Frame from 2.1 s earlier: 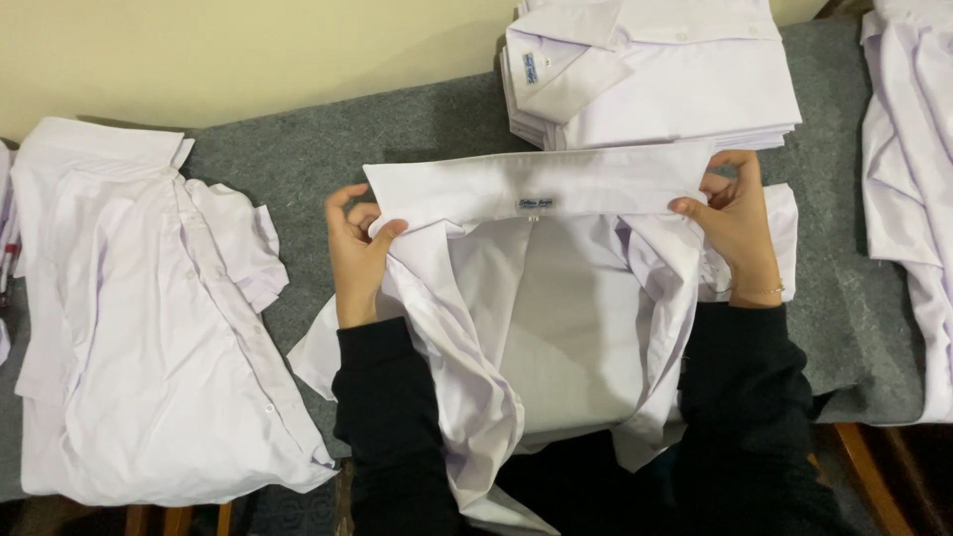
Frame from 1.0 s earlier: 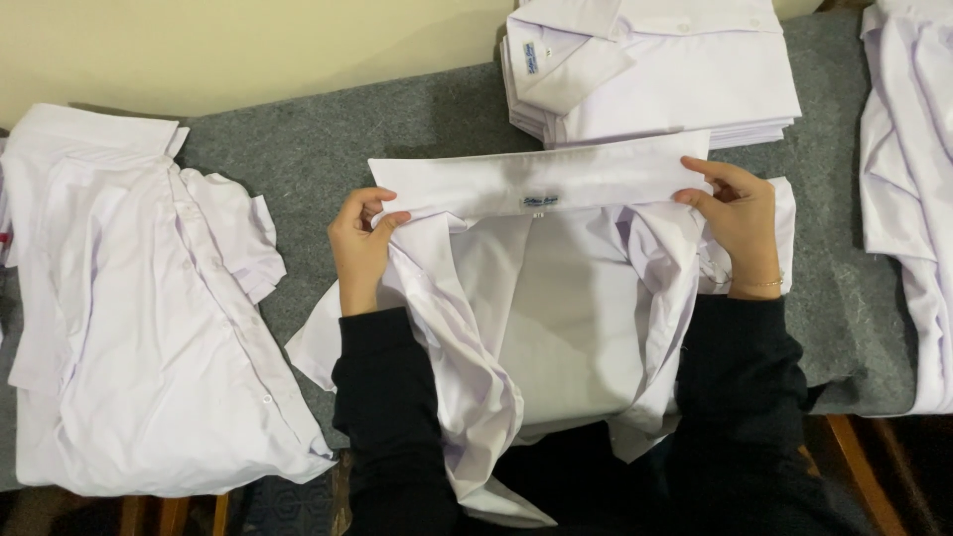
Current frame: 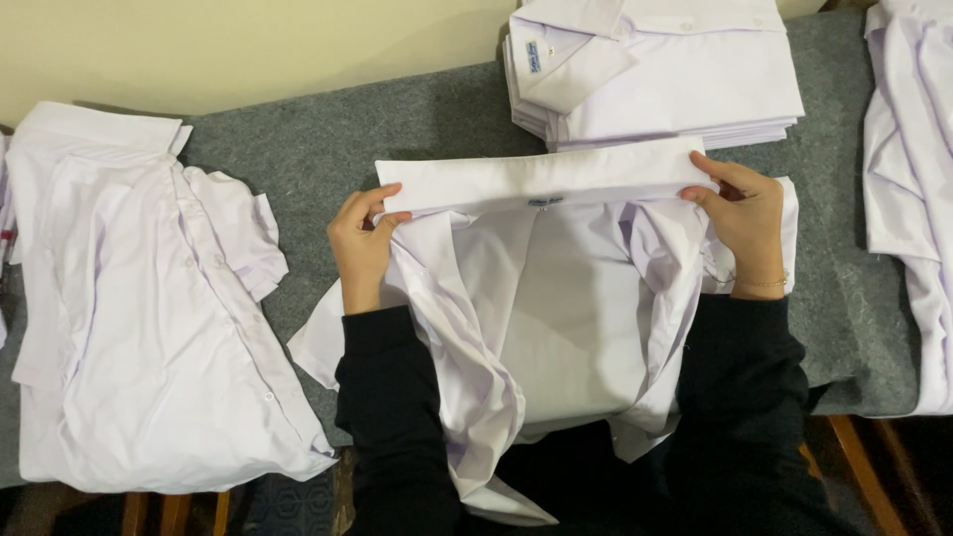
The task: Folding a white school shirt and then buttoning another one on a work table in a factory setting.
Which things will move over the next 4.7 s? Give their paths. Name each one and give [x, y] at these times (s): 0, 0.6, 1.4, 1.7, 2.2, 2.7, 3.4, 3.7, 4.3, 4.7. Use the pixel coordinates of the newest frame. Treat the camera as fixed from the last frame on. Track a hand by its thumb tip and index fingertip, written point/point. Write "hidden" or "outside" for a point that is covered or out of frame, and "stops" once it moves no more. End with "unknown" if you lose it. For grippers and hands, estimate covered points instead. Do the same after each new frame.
left hand: [405, 210]/[398, 189] [404, 210]/[403, 207] [408, 202]/[398, 206] [408, 200]/[395, 205] [403, 196]/[390, 187] [552, 207]/[545, 173] [556, 197]/[542, 191] [555, 191]/[542, 182] [550, 183]/[539, 182] [544, 183]/[534, 180]
right hand: [681, 192]/[696, 158] [683, 183]/[685, 178] [684, 174]/[687, 178] [682, 176]/[685, 179] [680, 174]/[682, 176] [677, 176]/[680, 176] [655, 189]/[675, 149] [552, 197]/[562, 177] [573, 185]/[593, 182] [653, 189]/[670, 193]

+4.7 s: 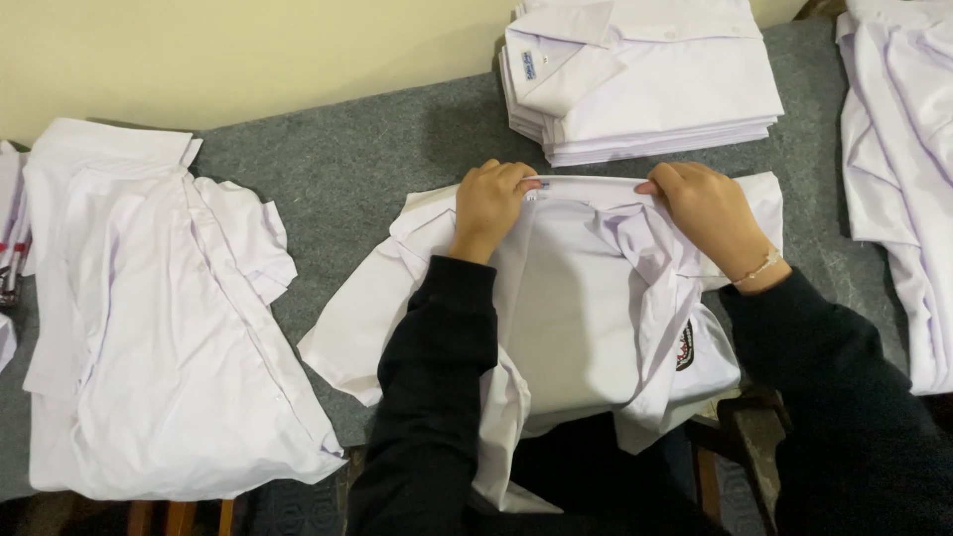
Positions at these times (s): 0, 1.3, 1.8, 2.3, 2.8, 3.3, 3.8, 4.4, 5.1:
white short-sleeved school shirt with badge: [554, 299] [546, 302] [543, 304] [543, 304] [544, 305] [537, 309] [545, 323] [539, 343] [542, 329]
left hand: [540, 182]/[531, 179] [508, 198]/[499, 196] [445, 223]/[432, 221] [413, 240]/[402, 236] [397, 235]/[398, 225] [447, 368]/[435, 351] [510, 443]/[477, 444] [576, 526]/[561, 519] [502, 197]/[508, 183]
right hand: [643, 183]/[659, 187] [540, 181]/[546, 181] [542, 181]/[550, 182] [540, 181]/[550, 183] [540, 180]/[549, 182] [543, 184]/[547, 176] [662, 340]/[680, 349] [612, 440]/[623, 443] [642, 413]/[641, 390]

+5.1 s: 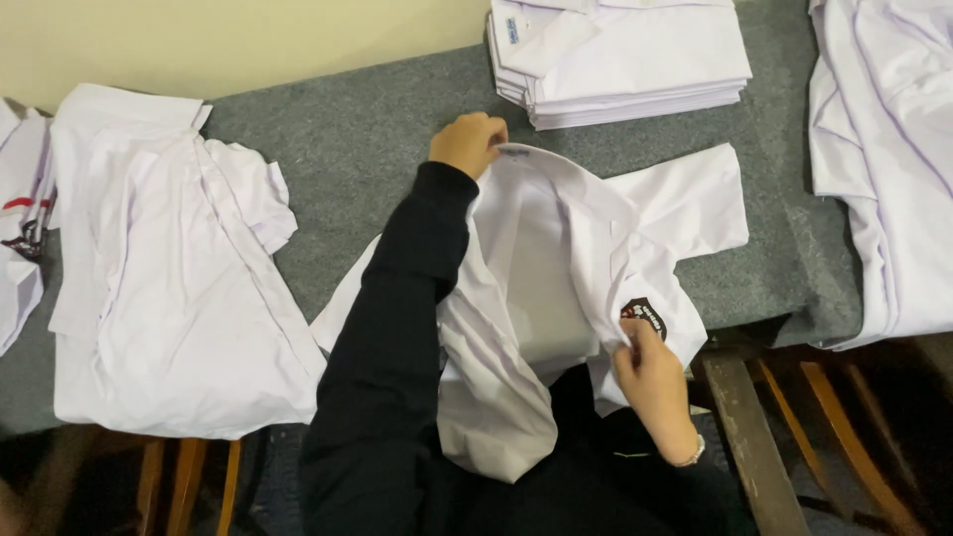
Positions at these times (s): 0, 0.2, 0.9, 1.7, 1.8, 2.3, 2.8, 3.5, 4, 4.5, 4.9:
white short-sleeved school shirt with badge: [532, 275] [530, 266] [519, 271] [525, 269] [525, 267] [523, 267] [534, 264] [527, 249] stops
left hand: [495, 153]/[502, 140] [490, 106]/[496, 105] [434, 212]/[419, 242] [509, 213]/[518, 201] [521, 234]/[526, 207] [490, 173]/[494, 159] [532, 171]/[522, 164] [524, 173]/[515, 156] [525, 171]/[516, 157] [524, 177]/[522, 165] [524, 169]/[525, 150]
right hand: [623, 350]/[622, 330] [664, 352]/[648, 330] [555, 271]/[543, 263] [558, 215]/[555, 225] [553, 216]/[552, 224] [530, 216]/[534, 225] [552, 138]/[562, 142] [532, 170]/[547, 164] [542, 170]/[556, 168] [528, 173]/[543, 161] [531, 173]/[544, 155]

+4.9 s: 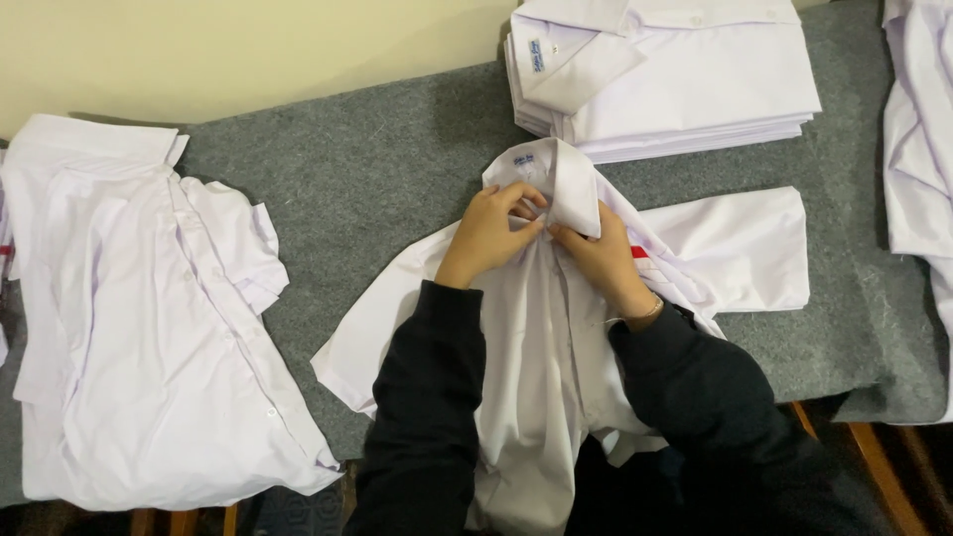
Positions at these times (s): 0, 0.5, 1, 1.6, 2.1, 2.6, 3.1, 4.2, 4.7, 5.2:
left hand: [541, 229]/[542, 207] [540, 228]/[541, 205] [543, 226]/[535, 209] [541, 225]/[533, 203] [543, 221]/[528, 203] stops

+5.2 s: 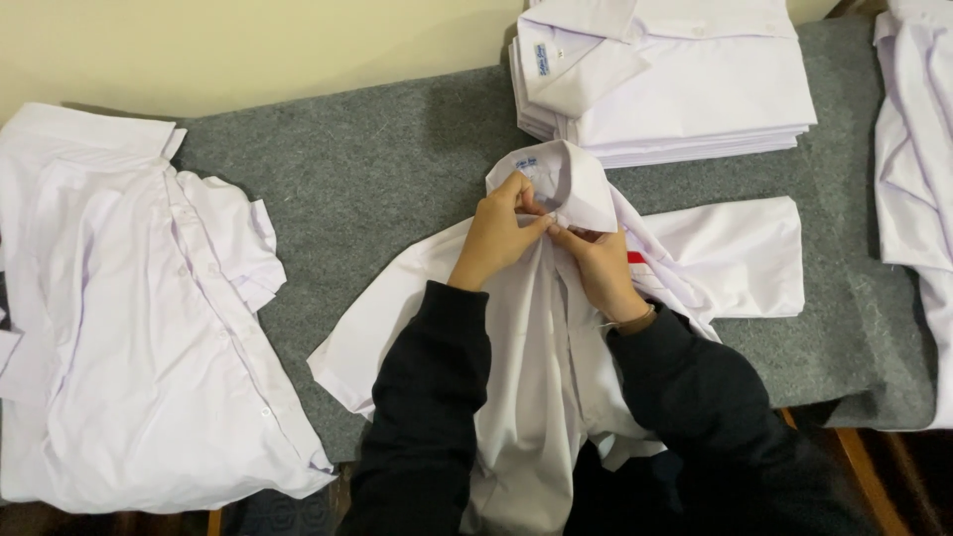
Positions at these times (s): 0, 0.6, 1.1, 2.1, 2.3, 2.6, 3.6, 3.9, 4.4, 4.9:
left hand: [549, 224]/[529, 208] [545, 222]/[527, 208] [536, 210]/[532, 204] [535, 210]/[539, 205] [545, 235]/[543, 212] [551, 244]/[547, 220] stops
right hand: [540, 224]/[556, 198] [533, 226]/[549, 214] [540, 228]/[558, 222] [551, 232]/[566, 211] [554, 229]/[568, 208] [547, 234]/[564, 215] [544, 240]/[556, 223] [550, 236]/[563, 223] [563, 229]/[570, 224] [555, 226]/[564, 219]

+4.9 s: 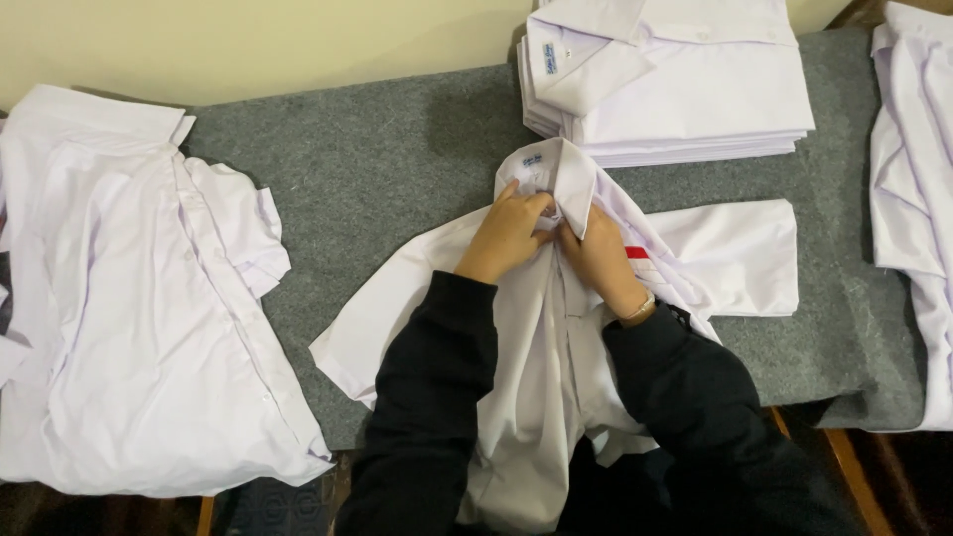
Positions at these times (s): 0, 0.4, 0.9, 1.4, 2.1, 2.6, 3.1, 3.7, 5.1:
right hand: [558, 220]/[568, 214] [552, 222]/[564, 220] [555, 230]/[561, 239] [551, 226]/[553, 230] [556, 221]/[562, 208] [553, 229]/[559, 210] [551, 230]/[559, 210] [539, 230]/[568, 205] [549, 223]/[566, 202]

